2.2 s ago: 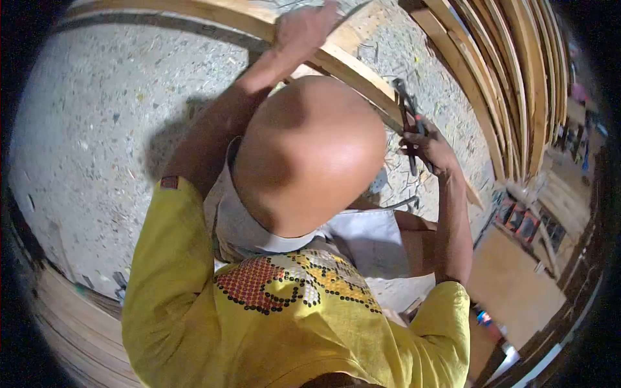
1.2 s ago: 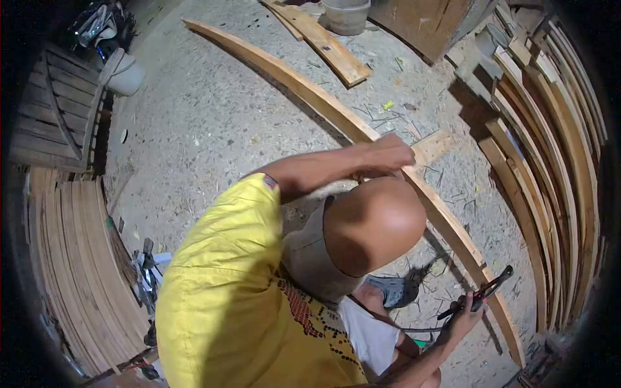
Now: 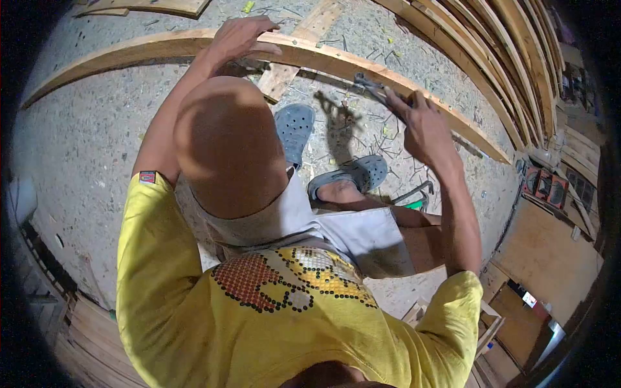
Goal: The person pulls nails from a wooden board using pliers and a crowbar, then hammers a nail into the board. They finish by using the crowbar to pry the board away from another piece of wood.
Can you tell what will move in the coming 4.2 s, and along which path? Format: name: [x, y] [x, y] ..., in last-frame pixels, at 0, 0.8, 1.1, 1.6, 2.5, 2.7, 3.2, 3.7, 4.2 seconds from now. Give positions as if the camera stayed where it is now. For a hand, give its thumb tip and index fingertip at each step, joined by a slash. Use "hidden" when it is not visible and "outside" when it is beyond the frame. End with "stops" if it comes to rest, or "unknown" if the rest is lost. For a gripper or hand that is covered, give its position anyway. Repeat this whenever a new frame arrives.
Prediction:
black pincer pliers with red bands: [382, 94] [367, 85] [347, 45] [287, 40] [314, 32] [313, 35] [363, 50] [326, 30] [333, 37]
long curved wooden board: [277, 47] [276, 49] [275, 49] [265, 55] [265, 52] [264, 52] [274, 52] stops
left hand: [277, 47]/[278, 25] [297, 18]/[295, 21] [291, 8]/[286, 15] [286, 9]/[281, 14] [276, 9]/[274, 10] [277, 9]/[274, 10] [285, 10]/[283, 11] stops
right hand: [414, 123]/[389, 89] [385, 121]/[378, 81] [375, 61]/[345, 40] [321, 42]/[317, 31] [336, 36]/[308, 26] [341, 42]/[310, 29] [394, 62]/[368, 42] [344, 44]/[347, 31] [349, 45]/[351, 36]

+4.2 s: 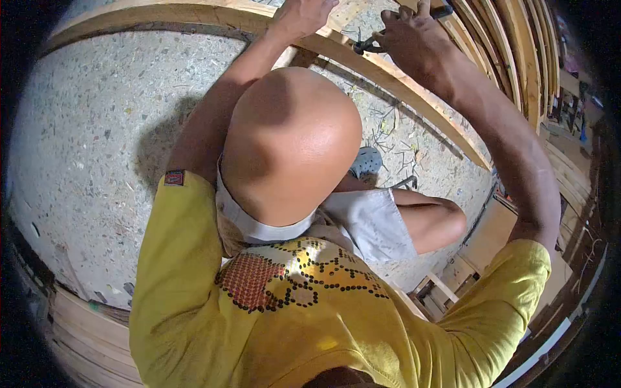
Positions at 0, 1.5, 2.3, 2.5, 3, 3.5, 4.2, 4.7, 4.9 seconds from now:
black pincer pliers with red bands: [378, 40] [397, 79] [397, 80] [415, 68] [451, 51] [390, 51] [405, 47] [399, 44] [397, 43]
long curved wooden board: [310, 40] [322, 43] [331, 47] [327, 48] [328, 49] [325, 54] [330, 48] stops
small bunch of nails: hidden [341, 8] [364, 30] [358, 34] [354, 34] [351, 40] hidden hidden hidden
left hand: outside [348, 17]/[336, 16] [369, 34]/[358, 30] [364, 35]/[353, 33] [367, 43]/[360, 37] [360, 45]/[353, 42] [361, 30]/[346, 29] [351, 30]/[335, 28] [348, 30]/[338, 30]
right hand: [394, 53]/[394, 43] [410, 104]/[402, 77] [403, 109]/[402, 75] [414, 94]/[421, 62] [431, 61]/[453, 38] [391, 76]/[395, 47] [394, 67]/[414, 46] [392, 65]/[408, 41] [391, 68]/[407, 42]

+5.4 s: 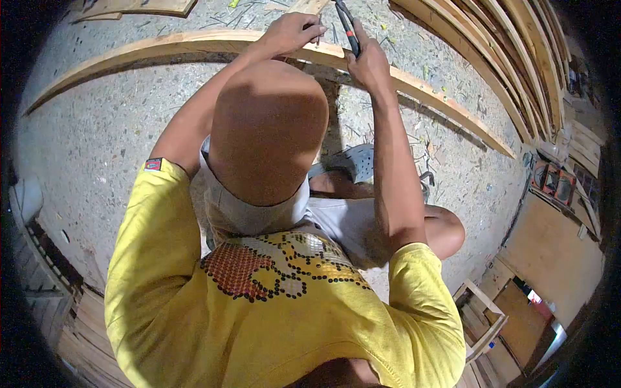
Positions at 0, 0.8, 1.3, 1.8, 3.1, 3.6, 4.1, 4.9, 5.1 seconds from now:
black pincer pliers with red bands: [347, 26] [401, 15] [349, 35] [378, 34] [366, 32] [364, 33] [338, 28] [312, 36] [313, 36]
long curved wooden board: [296, 51] [295, 52] [292, 49] [290, 44] [290, 44] [290, 44] [246, 45] stops
left hand: [325, 29]/[314, 35] [323, 37]/[318, 35] [325, 36]/[321, 34] [330, 29]/[320, 32] [327, 28]/[313, 31] [264, 4]/[253, 10] [262, 4]/[249, 12] stops
right hand: [348, 53]/[357, 21] [384, 32]/outside [372, 70]/[362, 35] [366, 60]/[382, 37] [363, 58]/[374, 26] [371, 62]/[374, 28] [356, 42]/[341, 23] [330, 37]/[333, 30] [335, 38]/[334, 29]

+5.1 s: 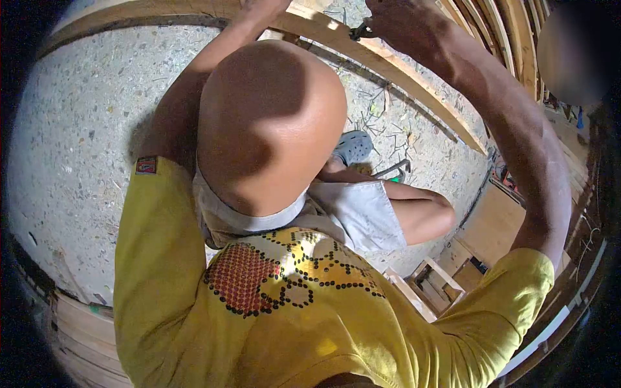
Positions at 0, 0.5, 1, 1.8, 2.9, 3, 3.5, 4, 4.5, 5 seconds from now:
black pincer pliers with red bands: [364, 30] [422, 52] [376, 31] [381, 31] [375, 16] [365, 16] [341, 18] [363, 20] [372, 34] [393, 68]
right hand: [390, 42]/[386, 31] [451, 65]/[427, 48] [405, 47]/[397, 33] [405, 44]/[382, 31] [400, 25]/[376, 9] [380, 26]/[369, 10] [378, 23]/[367, 11] [388, 31]/[365, 20] [413, 52]/[380, 30] [398, 97]/[400, 61]

